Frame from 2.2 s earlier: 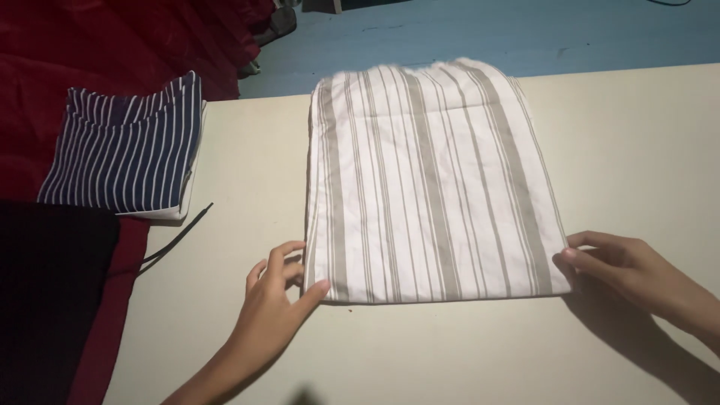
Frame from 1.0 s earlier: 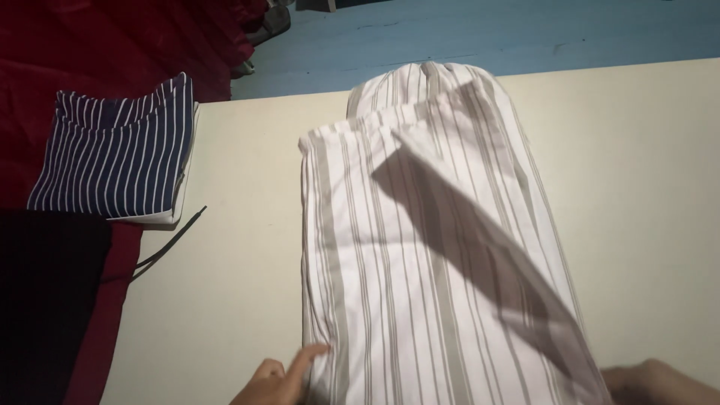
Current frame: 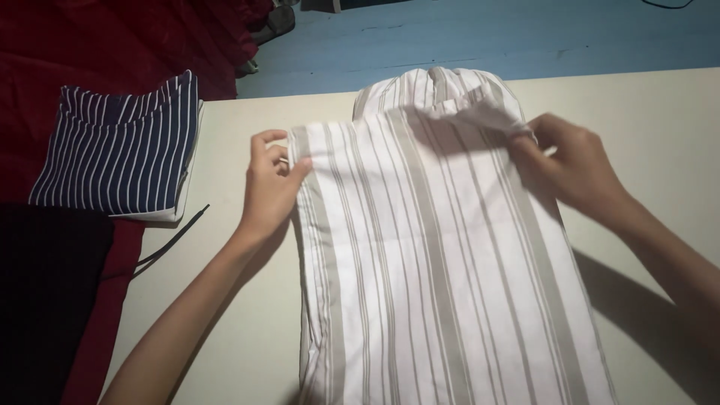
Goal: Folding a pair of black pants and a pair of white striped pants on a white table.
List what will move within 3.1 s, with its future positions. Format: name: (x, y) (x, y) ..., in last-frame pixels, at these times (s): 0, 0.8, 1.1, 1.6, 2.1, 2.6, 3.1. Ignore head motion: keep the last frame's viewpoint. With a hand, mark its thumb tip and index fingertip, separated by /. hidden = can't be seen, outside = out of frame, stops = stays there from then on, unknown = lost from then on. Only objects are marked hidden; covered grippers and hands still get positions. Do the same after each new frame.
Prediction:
white striped pants: (441, 247) (436, 245) (452, 242) (453, 252) (454, 253) stops
left hand: (309, 162)/(286, 135) (328, 157)/(318, 129) (360, 137)/(357, 124) (354, 131)/(352, 132) (358, 129)/(350, 127) (388, 161)/(382, 152) (426, 192)/(424, 136)
right hand: (517, 150)/(517, 151) (495, 147)/(489, 153) (555, 134)/(549, 131) (557, 148)/(544, 146) (549, 135)/(545, 133) (534, 136)/(555, 121) (487, 178)/(494, 136)

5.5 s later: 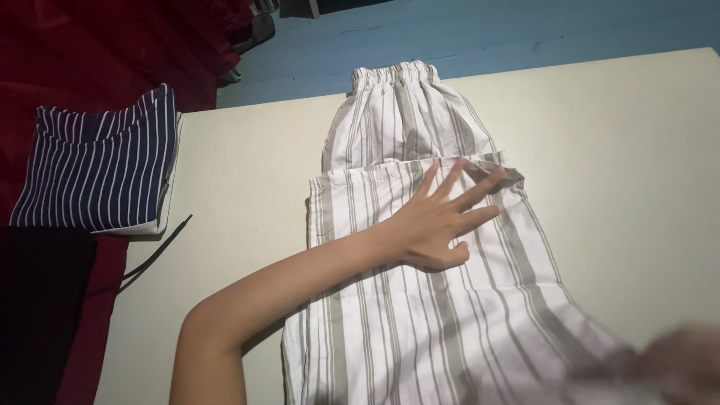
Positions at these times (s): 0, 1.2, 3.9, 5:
white striped pants: (428, 259) (393, 151) (425, 191) (415, 197)
left hand: (458, 251)/(495, 211) (344, 228)/(342, 212) (389, 354)/(385, 319) (343, 156)/(323, 159)

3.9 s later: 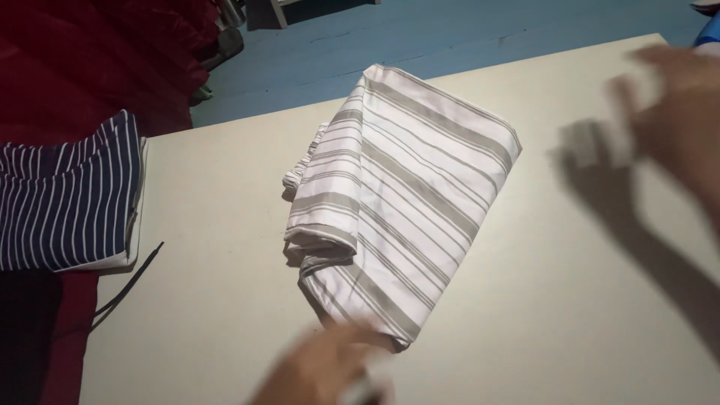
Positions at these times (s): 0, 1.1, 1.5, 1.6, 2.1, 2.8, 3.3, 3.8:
white striped pants: (399, 197) (392, 203) (421, 203) (423, 204) (406, 239) (403, 223) (389, 156) (381, 171)
left hand: (374, 362)/(369, 327) (317, 167)/(299, 171) (364, 161)/(350, 164) (367, 162)/(351, 161) (331, 171)/(316, 138) (310, 249)/(321, 239) (290, 187)/(303, 201) (290, 196)/(284, 201)
right hand: (593, 102)/(608, 81) (460, 203)/(465, 149) (516, 210)/(553, 160) (523, 204)/(558, 165) (515, 210)/(526, 190) (488, 217)/(475, 209) (496, 162)/(493, 176) (475, 158)/(495, 141)

